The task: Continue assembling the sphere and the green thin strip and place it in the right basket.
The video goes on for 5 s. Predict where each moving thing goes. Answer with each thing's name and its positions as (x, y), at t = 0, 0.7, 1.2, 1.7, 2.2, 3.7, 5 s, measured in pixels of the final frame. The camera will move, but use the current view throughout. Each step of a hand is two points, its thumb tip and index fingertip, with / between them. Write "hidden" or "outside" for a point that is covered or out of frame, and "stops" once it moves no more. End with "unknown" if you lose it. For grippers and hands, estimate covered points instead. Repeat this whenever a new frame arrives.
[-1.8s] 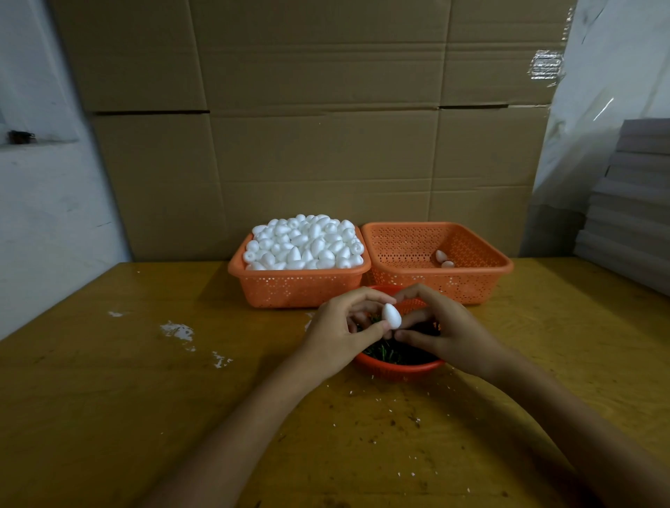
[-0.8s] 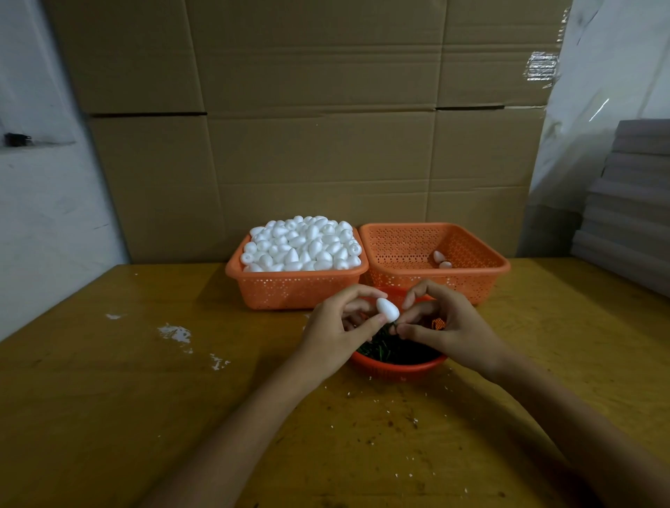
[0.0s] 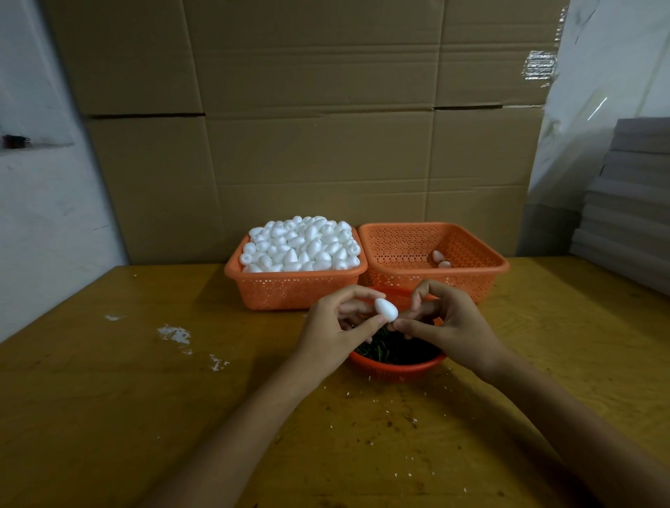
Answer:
white foam egg: (386, 310) (467, 260) (471, 257) hidden hidden hidden hidden
thin green strip: (394, 324) (477, 269) (482, 261) hidden hidden hidden hidden
left hand: (384, 317)/(382, 300) (395, 339)/(389, 353) (396, 336)/(393, 352) (395, 338)/(392, 352) (383, 321)/(375, 310) (337, 277)/(333, 256) (343, 295)/(321, 311)
right hand: (397, 324)/(413, 311) (472, 273)/(477, 271) (482, 264)/(484, 260) (462, 257)/(472, 241) (391, 333)/(382, 328) (388, 336)/(376, 331) (388, 342)/(377, 336)

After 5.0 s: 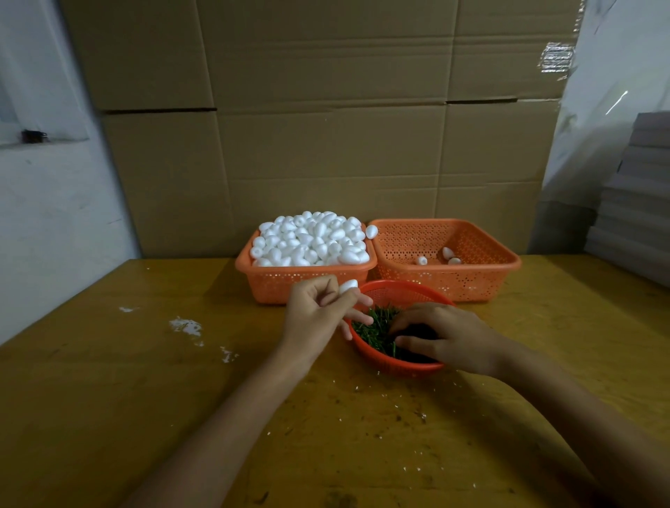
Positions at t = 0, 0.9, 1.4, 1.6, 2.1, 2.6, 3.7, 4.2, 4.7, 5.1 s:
white foam egg: (349, 287) (364, 289) (369, 293) (370, 297) (380, 310) (385, 318) (388, 313) (382, 304) (376, 299) (376, 302)
left hand: (352, 290)/(332, 306) (367, 286)/(377, 274) (368, 294)/(375, 278) (373, 299)/(377, 282) (390, 322)/(377, 282) (391, 333)/(385, 310) (389, 314)/(389, 305) (377, 301)/(382, 291) (369, 295)/(378, 285) (368, 297)/(375, 292)
right hand: (397, 338)/(386, 332) (397, 331)/(407, 342) (398, 332)/(407, 342) (398, 330)/(409, 342) (398, 330)/(407, 340) (398, 329)/(404, 339) (399, 329)/(405, 340) (398, 330)/(407, 342) (397, 332)/(401, 340) (399, 349)/(385, 338)

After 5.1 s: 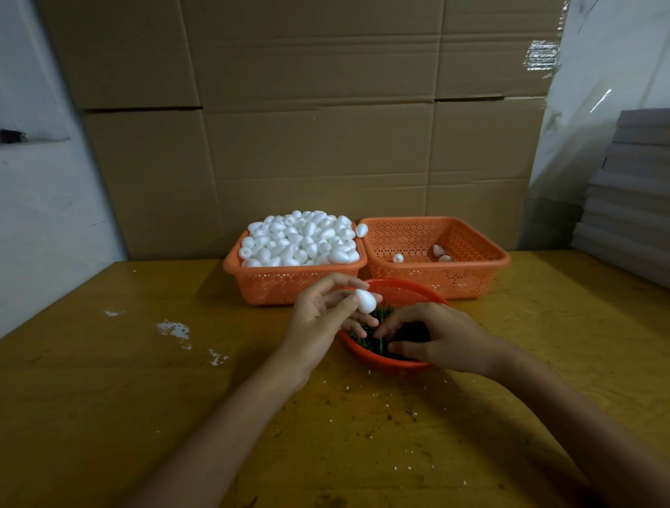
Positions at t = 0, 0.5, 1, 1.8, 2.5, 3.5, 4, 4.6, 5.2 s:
white foam egg: (365, 301) (365, 300) (363, 298) (363, 300) (368, 299) (381, 311) (383, 313) (387, 317) (382, 314)
thin green strip: hidden hidden hidden (394, 307) (390, 307) (395, 319) stops
left hand: (358, 296)/(364, 291) (358, 295)/(365, 289) (354, 292)/(365, 286) (359, 297)/(363, 292) (359, 295)/(362, 287) (373, 309)/(377, 298) (376, 309)/(377, 298) (386, 319)/(387, 306) (376, 312)/(376, 303)
right hand: (390, 347)/(375, 337) (398, 345)/(380, 341) (385, 348)/(380, 346) (402, 305)/(402, 311) (398, 316)/(403, 311) (399, 321)/(406, 306) (394, 327)/(408, 313) stops

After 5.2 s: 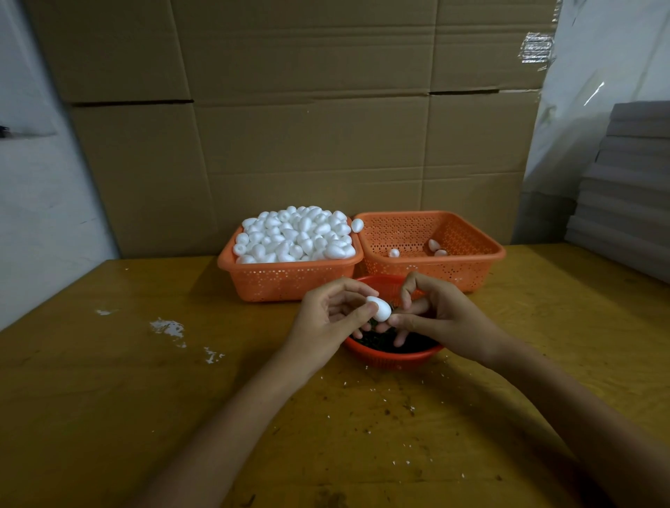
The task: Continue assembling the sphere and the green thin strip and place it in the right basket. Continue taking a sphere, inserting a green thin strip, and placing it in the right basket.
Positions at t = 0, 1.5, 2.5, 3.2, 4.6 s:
white foam egg: (379, 309) (382, 301) (382, 302) (399, 266) hidden
thin green strip: (390, 317) (399, 306) (392, 311) (407, 282) hidden
left hand: (372, 308)/(373, 298) (376, 311)/(375, 296) (380, 313)/(379, 291) (384, 327)/(386, 295) (405, 359)/(402, 342)
right hand: (393, 319)/(406, 309) (403, 299)/(411, 294) (397, 312)/(404, 301) (411, 287)/(416, 280) (431, 258)/(426, 249)

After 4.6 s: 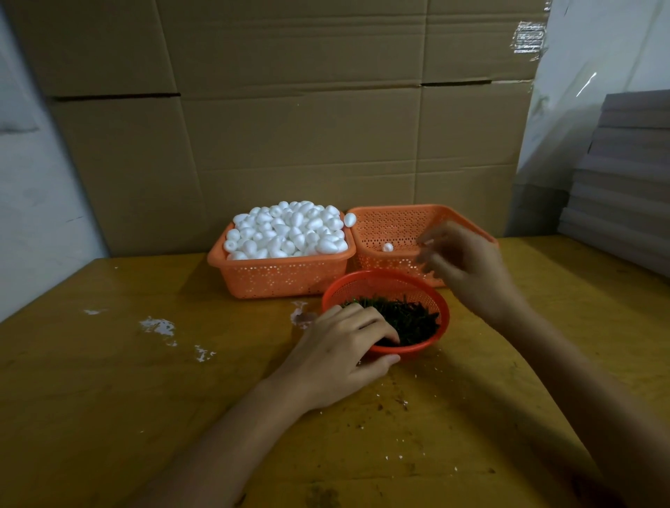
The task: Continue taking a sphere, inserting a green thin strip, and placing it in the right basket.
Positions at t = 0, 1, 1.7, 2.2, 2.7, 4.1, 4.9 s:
white foam egg: hidden hidden (299, 221) (331, 259) (349, 280) (352, 290) (360, 298)
left hand: (398, 353)/(396, 336) (337, 244)/(337, 242) (300, 222)/(301, 208) (330, 261)/(334, 247) (351, 283)/(346, 263) (353, 302)/(352, 284) (363, 309)/(370, 290)
right hand: (423, 251)/(418, 243) (378, 320)/(368, 317) (377, 318)/(367, 317) (376, 327)/(371, 321) (377, 312)/(366, 316) (374, 304)/(365, 305) (371, 305)/(362, 311)

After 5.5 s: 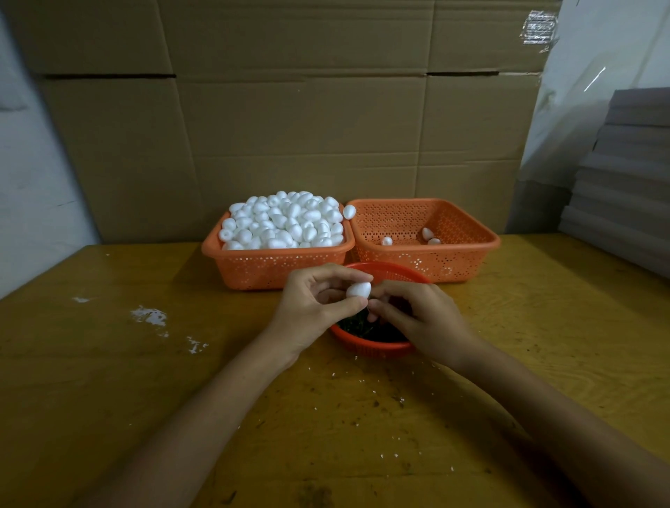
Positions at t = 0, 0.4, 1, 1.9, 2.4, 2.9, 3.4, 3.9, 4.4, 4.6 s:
white foam egg: (359, 290) (355, 284) (346, 282) (344, 290) (348, 289) (358, 283) (349, 275) (351, 275) (357, 280) (360, 284)
thin green strip: (367, 301) (364, 301) (365, 299) (367, 298) (368, 299) (369, 298) (369, 294) (367, 285) (374, 290) (375, 293)
left hand: (364, 300)/(367, 279) (361, 292)/(362, 273) (350, 283)/(351, 271) (344, 294)/(348, 285) (353, 291)/(363, 271) (364, 286)/(361, 259) (351, 279)/(352, 256) (349, 277)/(348, 262) (356, 284)/(356, 267) (359, 288)/(360, 270)
right hand: (371, 301)/(362, 304) (370, 302)/(361, 307) (372, 299)/(367, 302) (373, 300)/(376, 295) (373, 300)/(377, 295) (373, 301)/(376, 293) (375, 297)/(372, 291) (373, 294)/(377, 294) (380, 297)/(384, 292) (383, 299)/(383, 294)

